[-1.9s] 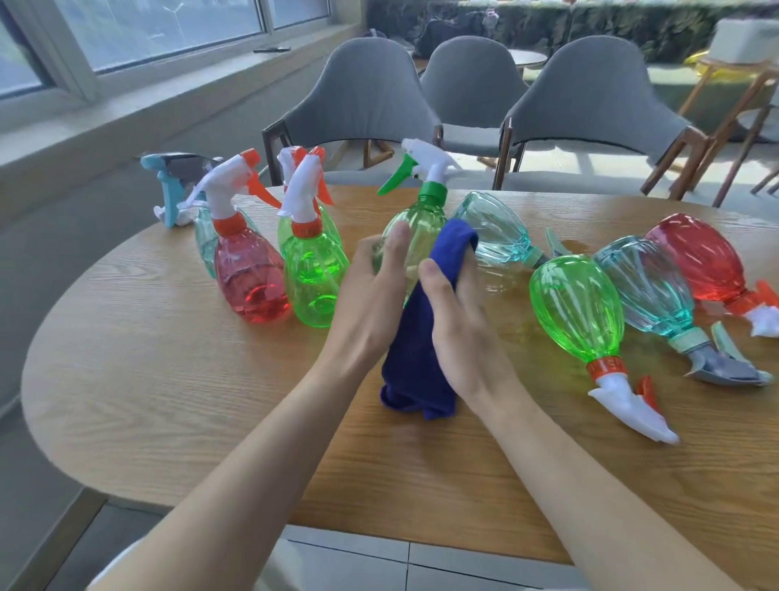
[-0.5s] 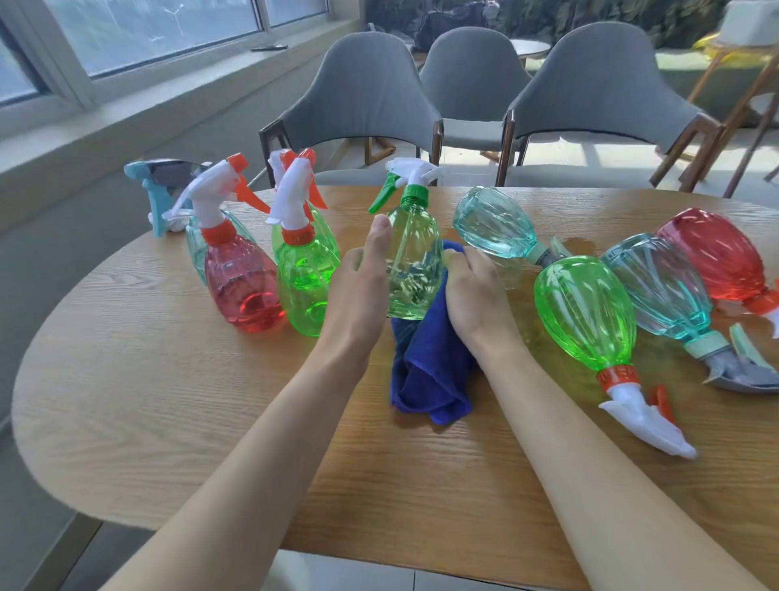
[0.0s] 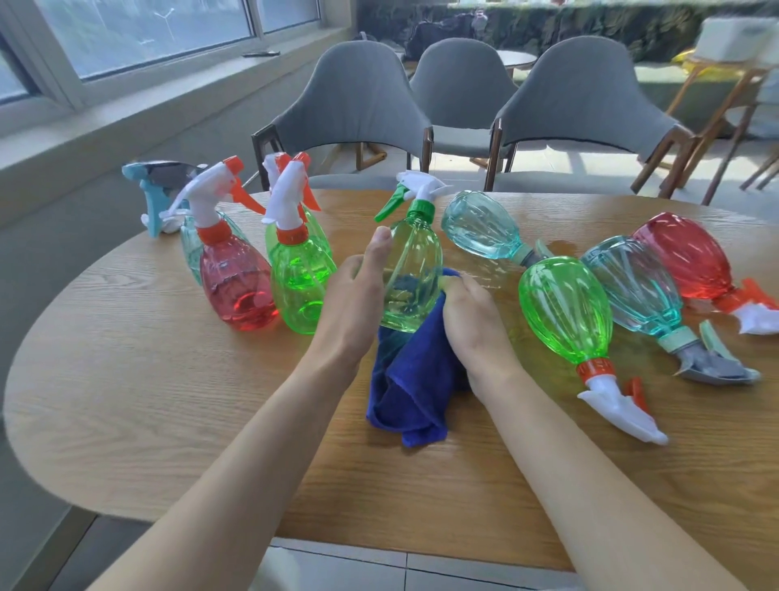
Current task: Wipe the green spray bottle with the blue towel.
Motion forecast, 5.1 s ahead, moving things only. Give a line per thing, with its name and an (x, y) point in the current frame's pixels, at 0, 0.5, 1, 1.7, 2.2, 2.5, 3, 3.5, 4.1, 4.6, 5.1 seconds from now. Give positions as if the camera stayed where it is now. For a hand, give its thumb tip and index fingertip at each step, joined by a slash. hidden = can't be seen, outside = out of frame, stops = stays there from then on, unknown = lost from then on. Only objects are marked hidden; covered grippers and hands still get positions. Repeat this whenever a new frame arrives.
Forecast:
pale green spray bottle with green trigger: (411, 266) (387, 248) (402, 254) (397, 238) (400, 256) (428, 260) (420, 263) (428, 262) (415, 258) (433, 256) (435, 257)
blue towel: (416, 372) (405, 337) (418, 342) (418, 299) (417, 331) (454, 354) (439, 355) (448, 353) (445, 324) (457, 343) (454, 348)
left hand: (387, 222)/(399, 261) (366, 216)/(384, 236) (376, 233)/(393, 252) (396, 238)/(386, 247) (379, 220)/(397, 243) (385, 233)/(420, 251) (378, 231)/(422, 251) (408, 227)/(417, 274) (422, 241)/(413, 244) (437, 257)/(423, 253) (439, 265)/(425, 253)
right hand: (446, 277)/(423, 283) (402, 259)/(415, 218) (430, 254)/(426, 228) (418, 263)/(411, 222) (411, 272)/(424, 228) (463, 237)/(424, 244) (402, 269)/(415, 247) (440, 241)/(437, 227) (455, 237)/(442, 206) (478, 222)/(463, 249) (476, 232)/(456, 253)

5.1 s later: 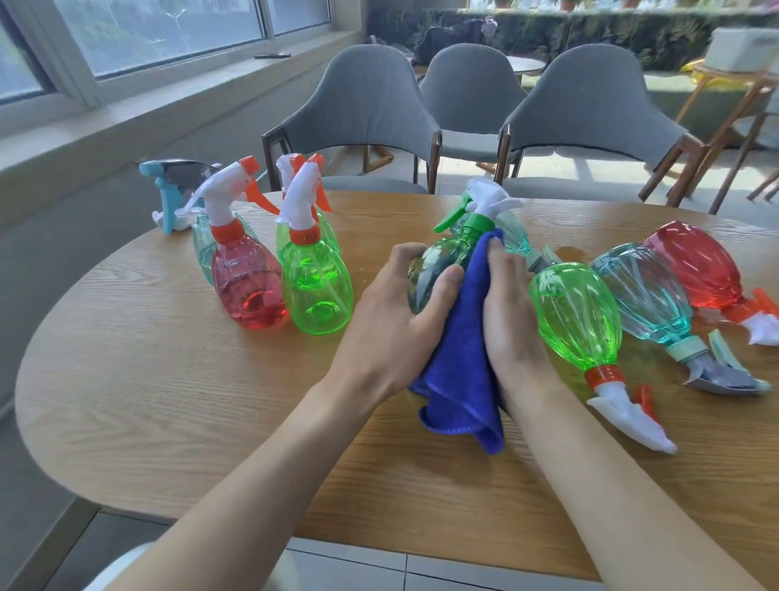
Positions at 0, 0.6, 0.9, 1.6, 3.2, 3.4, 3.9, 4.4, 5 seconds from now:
pale green spray bottle with green trigger: (447, 261) (430, 253) (434, 262) (455, 266) (456, 286) (447, 277) (465, 288) (458, 279) (446, 262)
blue towel: (464, 351) (429, 347) (454, 353) (472, 348) (477, 359) (467, 359) (489, 353) (473, 356) (464, 353)
left hand: (451, 268)/(437, 257) (412, 234)/(419, 254) (408, 234)/(437, 252) (471, 279)/(446, 250) (454, 262)/(449, 288) (458, 282)/(441, 259) (452, 262)/(458, 266) (441, 265)/(445, 267) (456, 267)/(436, 253)
right hand: (488, 236)/(468, 257) (456, 248)/(447, 230) (474, 235)/(438, 244) (491, 235)/(462, 250) (499, 228)/(453, 251) (481, 245)/(451, 261) (521, 232)/(452, 257) (485, 232)/(450, 254) (487, 234)/(453, 245)

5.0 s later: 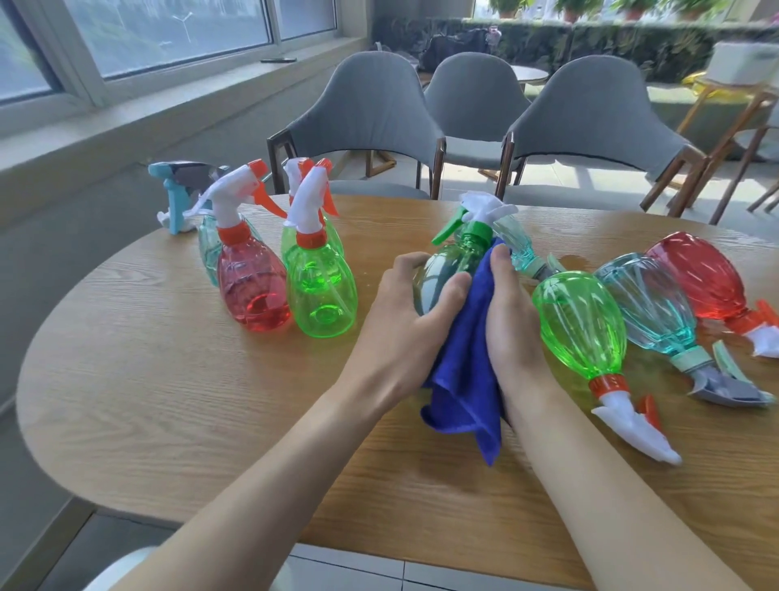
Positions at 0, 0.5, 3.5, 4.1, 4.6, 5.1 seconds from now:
pale green spray bottle with green trigger: (452, 268) (466, 269) (453, 245) (459, 239) (441, 272) (457, 272)
blue towel: (467, 359) (479, 365) (461, 307) (458, 309) (473, 304) (487, 299)
left hand: (462, 274)/(441, 259) (487, 285)/(451, 248) (452, 267)/(428, 236) unknown
right hand: (493, 241)/(458, 252) (514, 236)/(490, 236) (448, 260)/(464, 251) (459, 259)/(475, 255) unknown

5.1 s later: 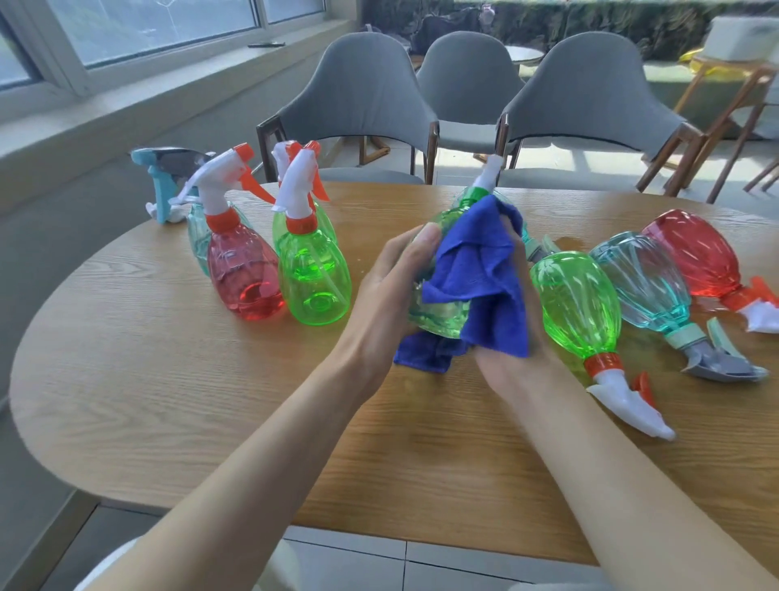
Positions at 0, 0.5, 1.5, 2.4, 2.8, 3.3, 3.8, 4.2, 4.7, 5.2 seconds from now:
pale green spray bottle with green trigger: (450, 253) (449, 246) (436, 244) (444, 253) (412, 232) (421, 243) (405, 235) (403, 236) (407, 229) (455, 240)
blue towel: (481, 280) (472, 280) (463, 299) (479, 298) (426, 304) (460, 291) (440, 293) (436, 292) (431, 316) (454, 357)
left hand: (436, 228)/(440, 240) (426, 241)/(427, 231) (441, 240)/(433, 233) (456, 259)/(436, 234) (393, 211)/(409, 239) (395, 218)/(439, 233) (372, 211)/(436, 229) (374, 214)/(433, 247) (374, 195)/(409, 214) (392, 223)/(444, 245)
right hand: (483, 252)/(464, 275) (487, 230)/(464, 237) (463, 225)/(439, 242) (477, 230)/(456, 254) (418, 250)/(436, 221) (466, 231)/(448, 262) (427, 279)/(450, 215) (400, 295)/(441, 226) (426, 254)/(424, 243) (460, 252)/(421, 249)

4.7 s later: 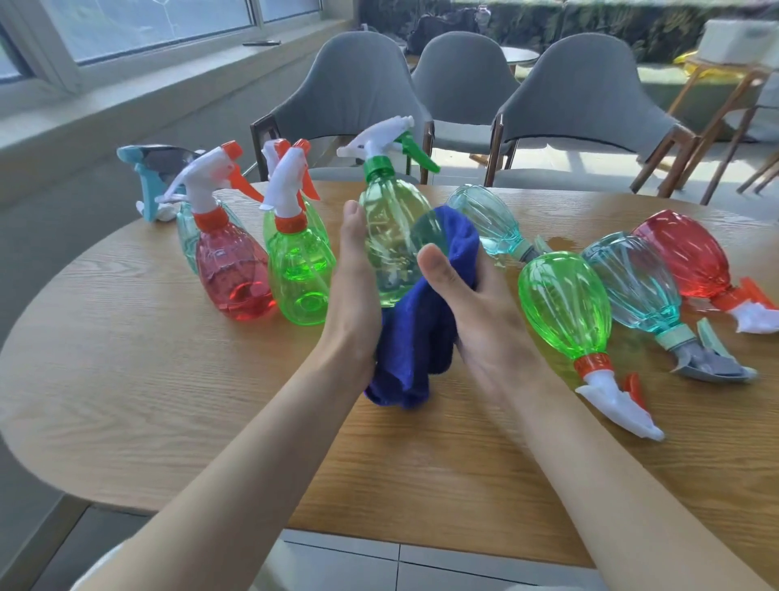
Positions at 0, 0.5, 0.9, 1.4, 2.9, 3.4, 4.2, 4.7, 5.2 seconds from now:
pale green spray bottle with green trigger: (396, 229) (444, 240) (446, 240) (455, 237) (438, 247) (423, 252) (429, 259) (421, 260) (437, 258)
blue towel: (420, 317) (443, 358) (449, 347) (451, 344) (444, 341) (446, 336) (442, 346) (439, 346) (460, 344)
left hand: (362, 194)/(399, 214) (381, 222)/(434, 245) (397, 242)/(413, 244) (409, 233)/(437, 232) (443, 268)/(410, 216) (454, 268)/(415, 232) (441, 268)/(421, 246) (417, 227)/(412, 243) (445, 257)/(427, 242)
right hand: (414, 254)/(414, 242) (449, 252)/(410, 249) (447, 250)/(413, 249) (434, 254)/(433, 242) (432, 261)/(442, 241) (448, 242)/(444, 233) (438, 253)/(433, 245) (444, 243)/(431, 232) (476, 229)/(443, 228)

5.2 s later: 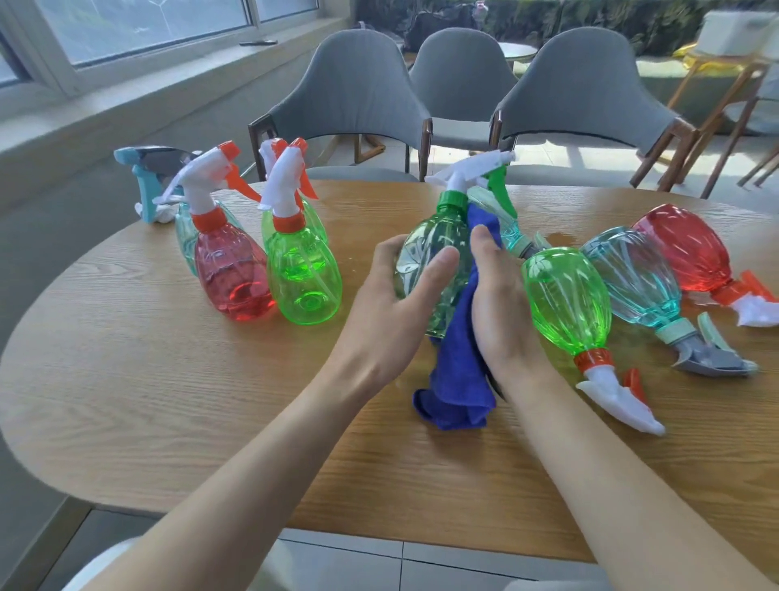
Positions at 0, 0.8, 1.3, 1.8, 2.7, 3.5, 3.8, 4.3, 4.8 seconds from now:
pale green spray bottle with green trigger: (436, 256) (396, 250) (426, 269) (415, 285) (406, 297) (421, 226) (435, 218) (423, 209) (429, 206)
blue towel: (460, 341) (427, 328) (468, 304) (460, 310) (444, 327) (418, 337) (424, 342) (423, 331) (419, 329)
left hand: (443, 255)/(426, 239) (379, 222)/(423, 237) (448, 287)/(416, 232) (427, 222)/(422, 206) (423, 226)/(436, 234) (406, 222)/(427, 242) (428, 236)/(439, 243) (427, 228)/(427, 238) (406, 226)/(419, 226)
right hand: (474, 225)/(441, 226) (427, 267)/(431, 239) (519, 218)/(482, 218) (458, 230)/(455, 213) (456, 218)/(437, 254) (411, 254)/(413, 230) (423, 238)/(426, 241) (439, 231)/(423, 235) (425, 232)/(418, 225)

